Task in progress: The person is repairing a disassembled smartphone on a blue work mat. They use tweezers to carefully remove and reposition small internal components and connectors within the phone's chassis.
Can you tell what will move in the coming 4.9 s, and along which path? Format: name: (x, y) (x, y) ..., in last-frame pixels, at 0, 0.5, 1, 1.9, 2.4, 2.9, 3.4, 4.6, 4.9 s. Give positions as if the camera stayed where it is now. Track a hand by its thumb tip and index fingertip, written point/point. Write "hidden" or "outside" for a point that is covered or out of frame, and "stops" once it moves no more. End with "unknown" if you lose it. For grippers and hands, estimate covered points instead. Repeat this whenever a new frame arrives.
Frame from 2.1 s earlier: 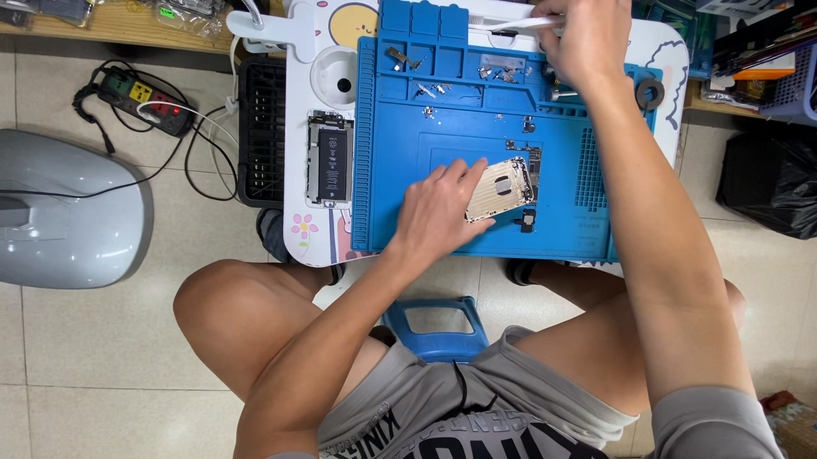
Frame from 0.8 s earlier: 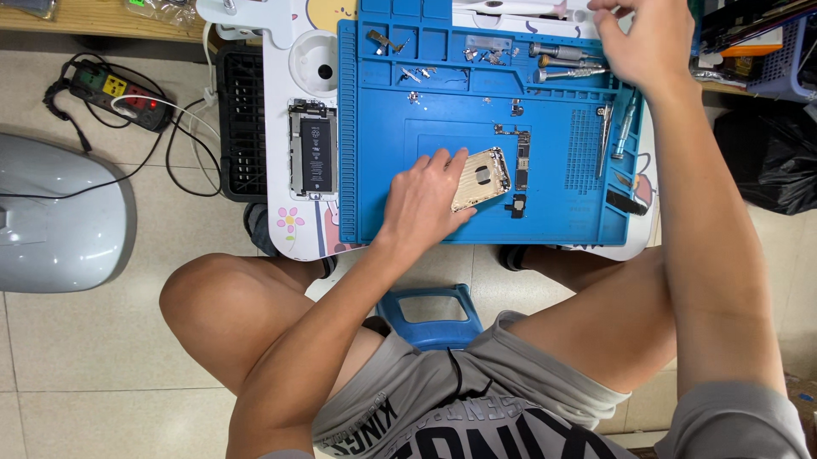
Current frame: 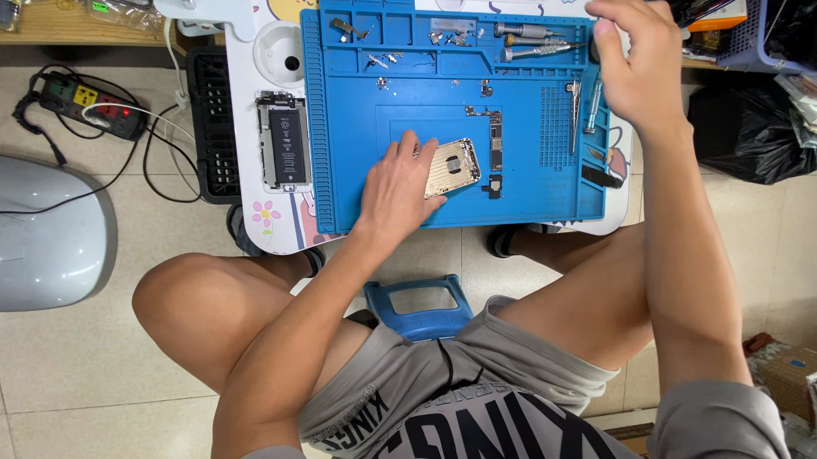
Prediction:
gold phone back housing: (442, 170) (440, 162) (414, 151) (457, 125) (452, 126) (446, 135) (445, 141) (441, 174) (462, 151)
left hand: (443, 200)/(432, 144) (441, 194)/(422, 133) (429, 172)/(382, 135) (457, 165)/(442, 128) (454, 170)/(437, 129) (453, 176)/(439, 143) (451, 181)/(425, 135) (421, 147)/(419, 140) (431, 139)/(424, 125)
right hand: (608, 21)/(588, 9) (602, 110)/(597, 109) (544, 155)/(544, 147) (485, 152)/(470, 166) (479, 157)/(462, 153) (467, 176)/(462, 165) (472, 175)/(459, 169) (478, 196)/(467, 189) (504, 163)/(495, 158)

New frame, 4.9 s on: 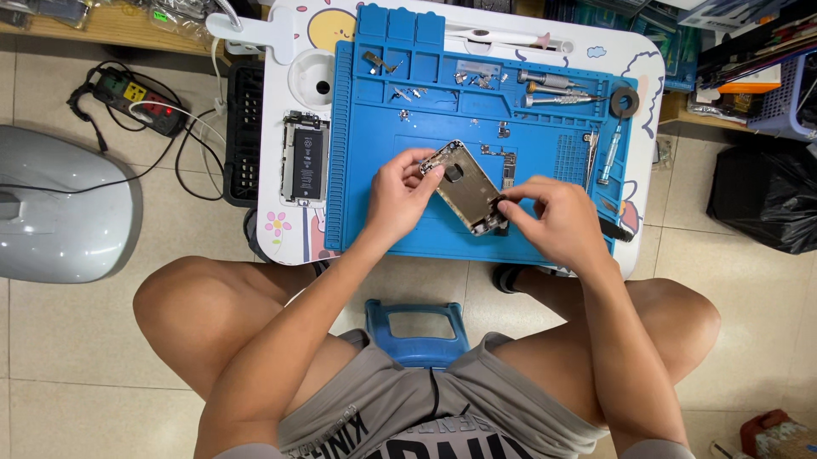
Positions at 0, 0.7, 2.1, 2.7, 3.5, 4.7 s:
gold phone back housing: (467, 187) (436, 187) (431, 185) (424, 184) (428, 183) (430, 182)
curved metal tweezers: (590, 161) (590, 161) (474, 111) (447, 97) (457, 100) (460, 99)
left hand: (439, 172)/(434, 157) (401, 178)/(411, 174) (402, 184)/(409, 178) (402, 183)/(408, 181) (402, 181)/(407, 180) (399, 177)/(412, 170)
right hand: (506, 204)/(499, 198) (474, 181)/(466, 177) (471, 110)/(474, 110) (452, 98)/(462, 98) (459, 100)/(462, 98) (457, 98)/(459, 90)

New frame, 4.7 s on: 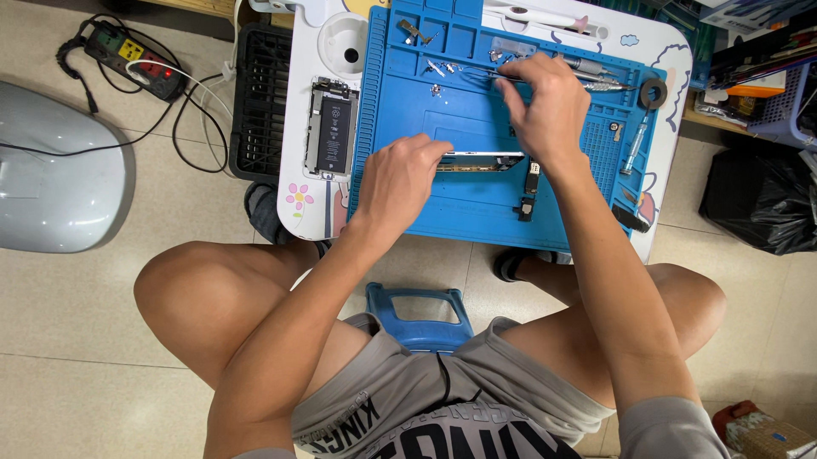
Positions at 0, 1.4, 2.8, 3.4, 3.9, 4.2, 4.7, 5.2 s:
gold phone back housing: (468, 162) (453, 164) (497, 159) stops
curved metal tweezers: (506, 78) (523, 97) (559, 156) (611, 142) (606, 151) (591, 164) (588, 170) (589, 171)
tiny metal phone component: hidden (480, 90) (528, 145) (544, 146) (542, 151) (543, 155) stops
left hand: (434, 156)/(447, 149) (425, 153)/(440, 136) (545, 153)/(548, 139) (546, 151)/(557, 135) (544, 156)/(556, 143) (544, 160)/(555, 147) stops
right hand: (499, 77)/(501, 69) (517, 101)/(513, 94) (554, 164)/(543, 157) (605, 148)/(591, 143) (613, 147)/(572, 150) (558, 162)/(547, 162) (552, 163)/(546, 173) (552, 163)/(548, 175)

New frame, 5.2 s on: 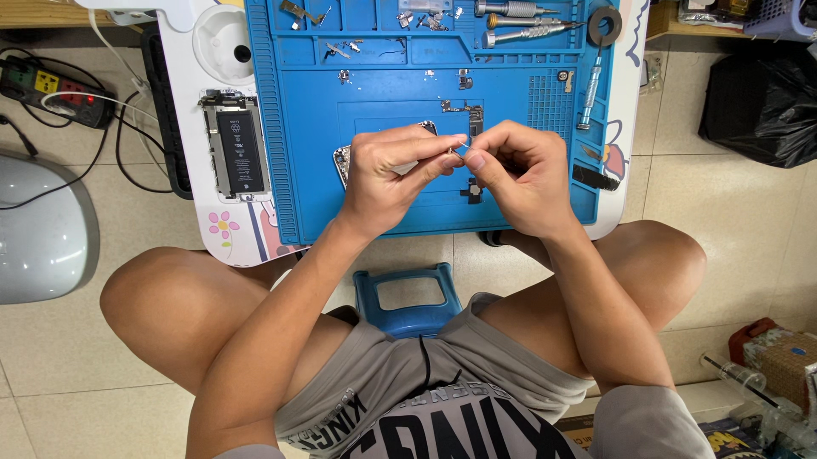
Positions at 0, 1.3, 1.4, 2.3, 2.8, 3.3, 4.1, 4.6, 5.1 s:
curved metal tweezers: (502, 156) (471, 132) (472, 129) (490, 114) (494, 126) (490, 127) (489, 129) (480, 131) (471, 139)
tiny metal phone component: (452, 149) (433, 138) (435, 136) (453, 127) (448, 128) (445, 129) (443, 129) (433, 117) (431, 117)
left hand: (454, 153)/(463, 139) (423, 143)/(439, 136) (427, 140)/(441, 134) (448, 133)/(454, 116) (446, 131)/(449, 127) (442, 130)/(447, 133) (439, 130)/(447, 135) (425, 119)/(441, 125) (424, 121)/(439, 124)
right hand: (466, 148)/(466, 161) (434, 143)/(435, 146) (435, 139)/(436, 144) (453, 124)/(450, 132) (448, 127)/(446, 130) (447, 128)/(448, 134) (444, 129)/(443, 134) (470, 116)/(441, 112) (449, 130)/(432, 116)

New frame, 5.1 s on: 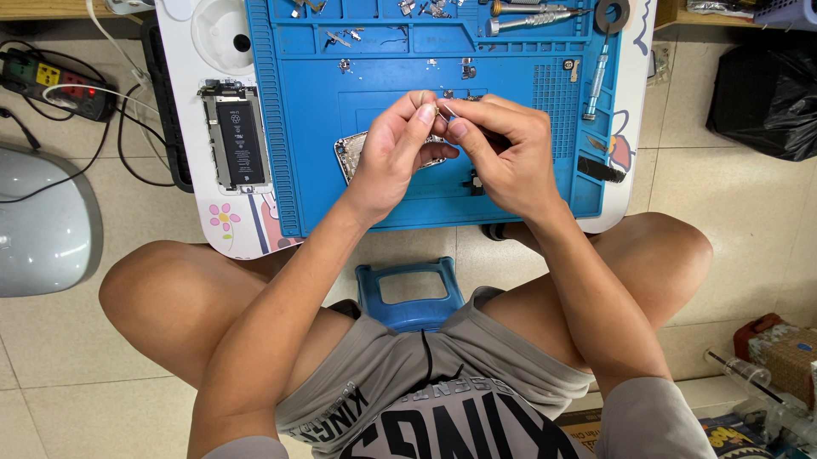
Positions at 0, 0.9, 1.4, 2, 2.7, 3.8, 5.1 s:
curved metal tweezers: (475, 128) (488, 119) (492, 122) (488, 125) (491, 125) (501, 139) (484, 144)
tiny metal phone component: (434, 106) (447, 112) (451, 120) stops
left hand: (427, 110)/(442, 113) (439, 112)/(449, 98) (451, 123)/(461, 106) (447, 120)/(460, 106) (445, 124)/(455, 128) (441, 124)/(450, 128) (443, 124)/(447, 123)
right hand: (452, 119)/(435, 104) (451, 114)/(452, 101) (457, 114)/(459, 117) (448, 126)/(452, 130) (449, 126)/(454, 119) (473, 128)/(451, 114) (458, 139)/(445, 110)

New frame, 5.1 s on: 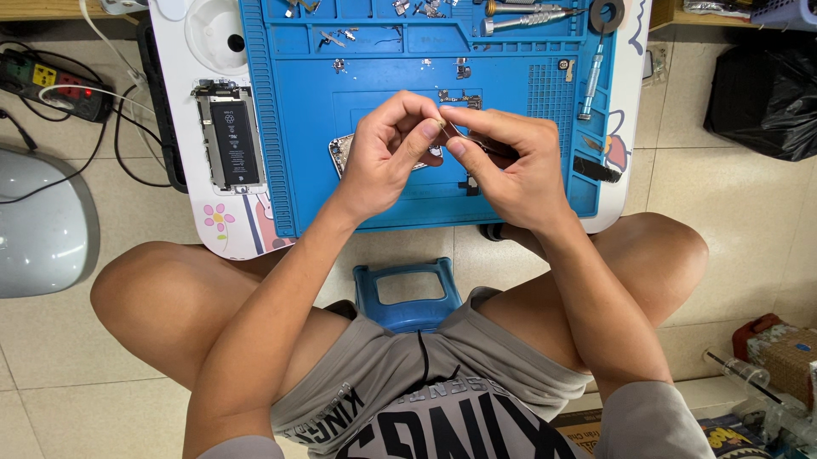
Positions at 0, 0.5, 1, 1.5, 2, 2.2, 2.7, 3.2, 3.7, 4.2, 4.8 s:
curved metal tweezers: (477, 144) (476, 145) (475, 149) (476, 148) (478, 149) (479, 149) (483, 151) (474, 143) (490, 146) (496, 152) (494, 152)
left hand: (437, 123)/(440, 123) (435, 126)/(439, 125) (435, 129)/(438, 129) (435, 126)/(438, 127) (437, 128)/(441, 129) (437, 130)/(440, 130) (451, 142)/(452, 144) (436, 126)/(445, 133) stops
right hand: (451, 139)/(438, 110) (450, 143)/(439, 112) (447, 143)/(436, 116) (445, 143)/(437, 112) (448, 143)/(439, 111) (447, 143)/(437, 113) (449, 141)/(438, 113) (459, 134)/(444, 121) (454, 141)/(443, 123) (458, 146)/(448, 127) (460, 148)/(451, 122)

